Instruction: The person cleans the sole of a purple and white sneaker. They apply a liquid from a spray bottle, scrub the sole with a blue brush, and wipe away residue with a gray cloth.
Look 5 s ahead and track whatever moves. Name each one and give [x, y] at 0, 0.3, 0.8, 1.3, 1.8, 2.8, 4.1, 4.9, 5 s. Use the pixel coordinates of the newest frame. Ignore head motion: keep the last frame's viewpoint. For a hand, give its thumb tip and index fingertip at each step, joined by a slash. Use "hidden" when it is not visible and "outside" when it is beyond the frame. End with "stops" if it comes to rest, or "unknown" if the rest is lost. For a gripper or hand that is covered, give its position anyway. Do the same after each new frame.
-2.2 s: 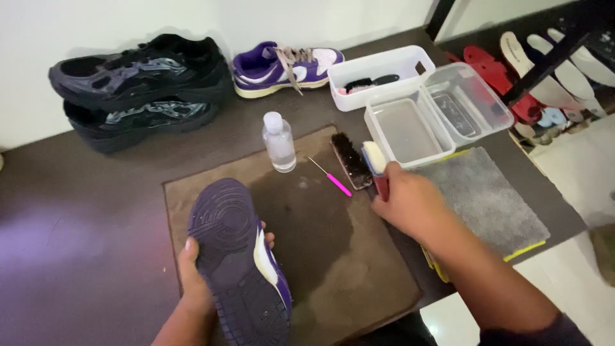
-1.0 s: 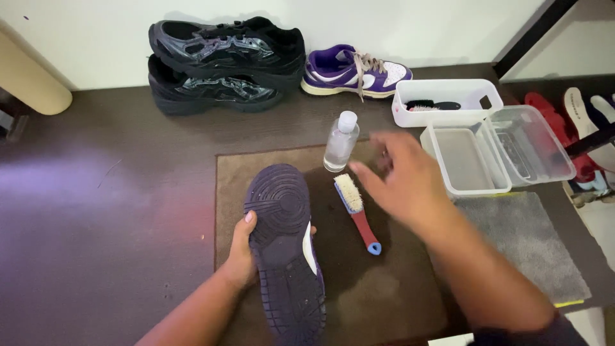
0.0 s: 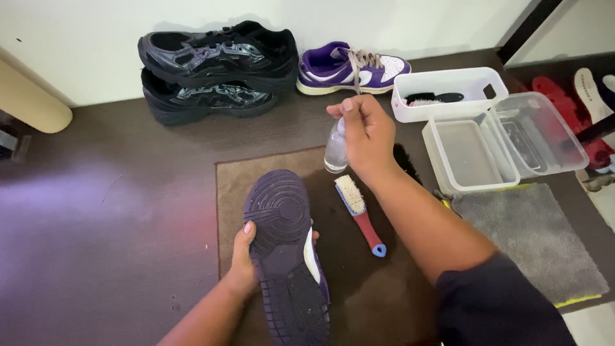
clear flip-top bottle: [338, 144] [339, 143] [360, 149] [383, 145] [385, 148] [391, 135] [386, 138] [356, 110] [356, 111]
left hand: [252, 223]/[299, 214] [252, 223]/[299, 215] [253, 215]/[282, 201] [249, 217]/[280, 202] [249, 216]/[280, 199] [248, 217]/[283, 201] [251, 214]/[286, 203] [252, 221]/[300, 216] [253, 221]/[300, 216]
right hand: [349, 101]/[340, 115] [332, 139]/[334, 111] [341, 160]/[346, 133] [372, 165]/[355, 155] [369, 164]/[357, 163] [366, 151]/[350, 151] [371, 156]/[349, 144] [345, 112]/[355, 72] [344, 111]/[355, 73]

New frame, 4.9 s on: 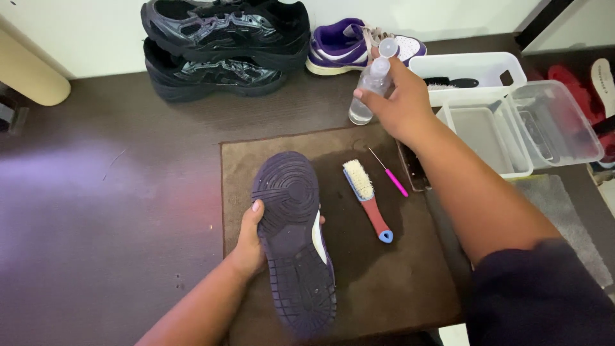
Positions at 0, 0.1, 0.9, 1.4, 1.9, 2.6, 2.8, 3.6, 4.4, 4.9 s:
purple and white sneaker: [294, 244] [294, 244] [294, 242] [298, 241] [304, 230] [301, 220] [300, 220] [302, 224] [272, 224] [316, 203]
blue and red scrub brush: [367, 200] [367, 200] [368, 197] [369, 197] [496, 160] [493, 140] [493, 139] [517, 126] [544, 124] [534, 132]
left hand: [262, 201]/[310, 199] [262, 202]/[309, 198] [261, 193]/[291, 185] [263, 202]/[314, 200] [271, 202]/[314, 196] [269, 197]/[310, 191] [268, 196]/[307, 191] [269, 198]/[308, 190] [240, 183]/[245, 190] [288, 172]/[330, 184]
right hand: [360, 93]/[373, 51] [359, 92]/[372, 51] [372, 207]/[392, 198] [377, 220]/[387, 212] [504, 179]/[502, 170] [495, 140]/[498, 145] [493, 142]/[492, 138] [528, 128]/[519, 114] [557, 138]/[558, 113] [546, 143]/[549, 124]

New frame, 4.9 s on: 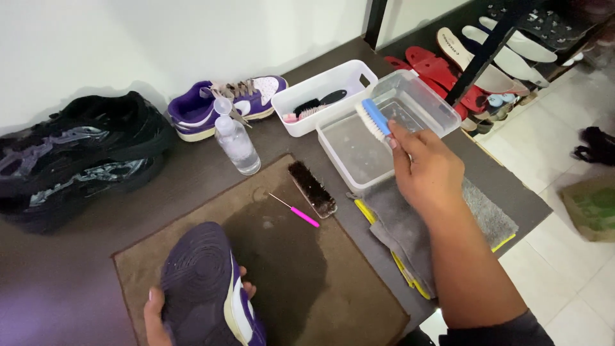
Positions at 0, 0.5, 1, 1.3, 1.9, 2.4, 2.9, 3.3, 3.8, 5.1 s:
purple and white sneaker: [208, 298] [207, 294] [208, 294] [208, 292] [208, 294] [209, 294] [208, 294] [207, 295] [209, 298] [215, 312]

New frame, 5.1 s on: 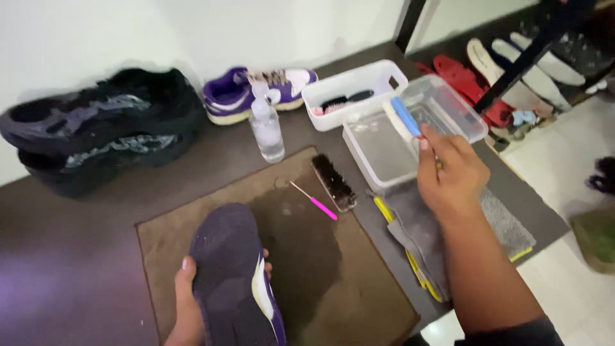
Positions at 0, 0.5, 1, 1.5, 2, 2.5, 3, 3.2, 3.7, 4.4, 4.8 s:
purple and white sneaker: [235, 284] [239, 291] [240, 297] [245, 299] [249, 313] [256, 315] [265, 336] [273, 331] stops
blue and red scrub brush: [416, 135] [424, 139] [419, 128] [422, 132] [424, 131] [381, 166] [282, 290] [301, 248] [288, 275] [296, 241] [294, 281]
left hand: [179, 260]/[246, 249] [182, 269]/[247, 257] [190, 270]/[253, 257] [199, 266]/[221, 256] [205, 267]/[245, 254] [221, 267]/[256, 258] [232, 265]/[269, 254] [237, 268]/[266, 257] [238, 279]/[267, 263] [242, 275]/[270, 262] [246, 279]/[271, 267]
right hand: [423, 141]/[422, 130] [430, 143]/[430, 134] [428, 136]/[428, 120] [434, 144]/[430, 124] [441, 146]/[435, 120] [395, 183]/[391, 160] [268, 273]/[291, 269] [295, 229]/[306, 238] [278, 252]/[287, 258] [295, 222]/[304, 230] [290, 260]/[297, 269]

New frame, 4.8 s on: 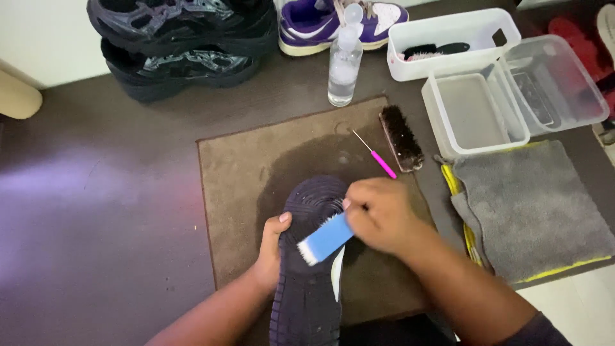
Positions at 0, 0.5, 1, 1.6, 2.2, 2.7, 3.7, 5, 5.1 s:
purple and white sneaker: [310, 265] [312, 267] [314, 267] [314, 264] [317, 267] [324, 264] stops
blue and red scrub brush: [347, 226] [347, 208] [358, 178] [350, 175] [344, 182] [361, 171] [341, 201] [359, 168] [361, 165]
left hand: [296, 214]/[319, 209] [291, 217]/[314, 211] [290, 213]/[316, 207] [283, 204]/[324, 197] [289, 198]/[328, 199] [289, 194]/[330, 200] [285, 189]/[336, 196] [285, 195]/[333, 197] [285, 196]/[334, 198]
right hand: [348, 205]/[353, 215] [350, 190]/[355, 197] [361, 161]/[370, 169] [353, 160]/[368, 171] [345, 165]/[360, 174] [369, 152]/[381, 167] [340, 183]/[353, 191] [355, 160]/[368, 167] [365, 150]/[379, 159]

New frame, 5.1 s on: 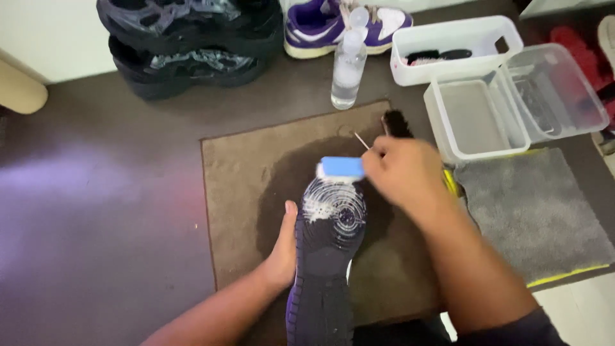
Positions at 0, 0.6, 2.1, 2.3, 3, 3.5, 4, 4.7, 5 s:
blue and red scrub brush: [363, 167] [364, 173] [362, 192] [356, 217] [366, 192] [349, 217] [344, 201] [336, 220] [336, 218]
left hand: [286, 196]/[335, 200] [288, 204]/[306, 211] [285, 198]/[325, 197] [284, 194]/[326, 195] [287, 200]/[325, 199] [286, 193]/[325, 194] [291, 192]/[333, 199] [299, 195]/[334, 208] [300, 190]/[331, 200]
right hand: [367, 153]/[381, 162] [371, 158]/[381, 166] [367, 177]/[377, 188] [357, 203]/[360, 206] [371, 173]/[379, 184] [349, 200]/[354, 210] [348, 186]/[356, 190] [336, 203]/[349, 210] [340, 201]/[347, 206]

